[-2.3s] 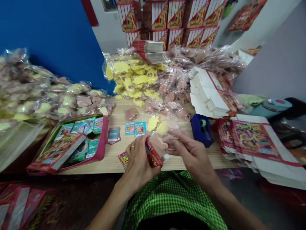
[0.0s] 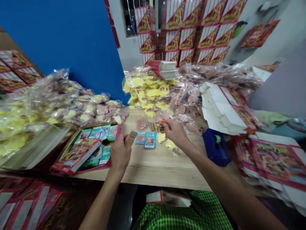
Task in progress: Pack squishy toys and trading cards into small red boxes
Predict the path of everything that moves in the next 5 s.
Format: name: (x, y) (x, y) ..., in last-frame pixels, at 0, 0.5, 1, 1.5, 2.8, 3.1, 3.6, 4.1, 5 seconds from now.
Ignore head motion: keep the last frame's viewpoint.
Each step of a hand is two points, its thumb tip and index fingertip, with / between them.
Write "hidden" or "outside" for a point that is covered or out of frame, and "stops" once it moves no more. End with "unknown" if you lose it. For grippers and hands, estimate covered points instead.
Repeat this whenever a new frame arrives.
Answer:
small red printed box: (168, 199) (168, 199) (168, 199) (168, 199) (168, 199) (168, 199) (201, 200) (213, 182) (175, 154)
trading card: (132, 137) (164, 151) (157, 150) (134, 154) (139, 142) (154, 151) hidden hidden hidden
blue and orange trading card: (157, 127) (166, 155) (161, 160) (162, 157) (150, 139) (157, 146) (203, 161) hidden hidden
left hand: (132, 136)/(133, 138) (162, 148)/(159, 152) (155, 144)/(151, 148) (134, 152)/(128, 143) (139, 138)/(137, 139) (151, 144)/(146, 145) (192, 221)/(194, 203) (174, 171)/(168, 144) (159, 159)/(152, 151)
right hand: (163, 125)/(159, 128) (166, 151)/(168, 153) (165, 159)/(158, 152) (167, 151)/(164, 154) (155, 144)/(152, 143) (156, 137)/(156, 141) (210, 157)/(206, 159) unknown

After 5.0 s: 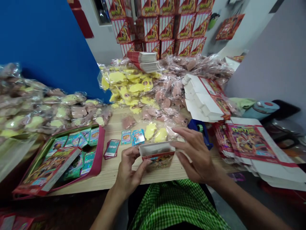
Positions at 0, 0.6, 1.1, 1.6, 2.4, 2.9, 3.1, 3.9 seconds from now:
small red printed box: (158, 157) (157, 154) (157, 157) (157, 155) (160, 158) (158, 160) (159, 160) (170, 153)
left hand: (147, 160)/(138, 153) (139, 156)/(138, 153) (142, 162)/(139, 160) (140, 160)/(139, 156) (152, 164)/(151, 154) (152, 172)/(157, 161) (153, 169)/(160, 162) (165, 163)/(173, 154)
right hand: (176, 153)/(167, 147) (173, 152)/(166, 145) (176, 154)/(169, 149) (173, 151)/(167, 151) (176, 162)/(169, 157) (180, 164)/(173, 166) (181, 165)/(170, 165) (207, 147)/(210, 152)

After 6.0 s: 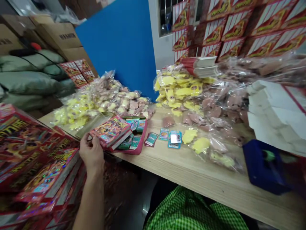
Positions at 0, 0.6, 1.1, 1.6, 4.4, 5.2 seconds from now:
small red printed box: (111, 131) (120, 132) stops
small red printed box: hidden (209, 162) (205, 177) (208, 184) (211, 163) (217, 162)
left hand: (96, 135)/(90, 132) (217, 180)/(209, 153) (208, 174)/(197, 153) (201, 169)/(184, 151) (200, 174)/(211, 169) (206, 173)/(214, 173)

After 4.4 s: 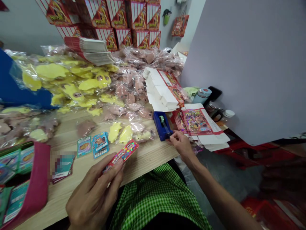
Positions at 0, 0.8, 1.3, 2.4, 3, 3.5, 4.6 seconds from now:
small red printed box: (123, 155) (129, 151) (127, 155) (130, 148) (128, 149) (98, 174) (105, 171)
bagged pale yellow squishy toy: (142, 136) (142, 136) (142, 136) (142, 136) (142, 136) (137, 137) (130, 151)
left hand: (118, 173)/(122, 163) (120, 170)/(122, 167) (117, 170)/(119, 161) (127, 154)/(127, 139) (125, 155)/(128, 150) (86, 180)/(72, 176) (109, 187)/(107, 156)
right hand: (169, 136)/(172, 141) (125, 165)/(126, 133) (120, 166)/(122, 138) (127, 159)/(133, 133) (128, 162)/(131, 141) (142, 140)/(137, 127) (137, 144)/(137, 141)

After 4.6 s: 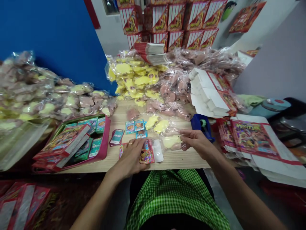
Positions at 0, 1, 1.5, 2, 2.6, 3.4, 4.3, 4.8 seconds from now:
small red printed box: (141, 152) (160, 151) (159, 153) (159, 153) (159, 153) (161, 157) (158, 140) (157, 144)
trading card: (117, 137) (117, 137) (119, 132) (118, 134) (129, 130) hidden hidden hidden
blue and orange trading card: (140, 125) (140, 125) (138, 126) (139, 126) (151, 125) (173, 123) (161, 135) hidden
left hand: (145, 165)/(147, 140) (175, 161)/(154, 131) (119, 136)/(118, 135) (120, 138)/(121, 138) (123, 125)/(127, 124) (167, 148)/(162, 139) (147, 137)/(142, 130) (143, 144)/(142, 134)
right hand: (178, 138)/(176, 136) (175, 142)/(168, 144) (139, 133)/(138, 128) (139, 126)/(140, 121) unknown

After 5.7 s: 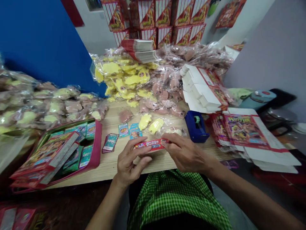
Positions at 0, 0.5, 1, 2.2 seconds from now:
small red printed box: (151, 147) (175, 142) (175, 142) (175, 145)
left hand: (148, 154)/(151, 148) (168, 150)/(173, 145) (170, 150)/(177, 145) (173, 152)/(174, 148)
right hand: (172, 149)/(165, 152) (207, 133)/(205, 132) (204, 133)/(205, 138) (178, 147)/(178, 125)

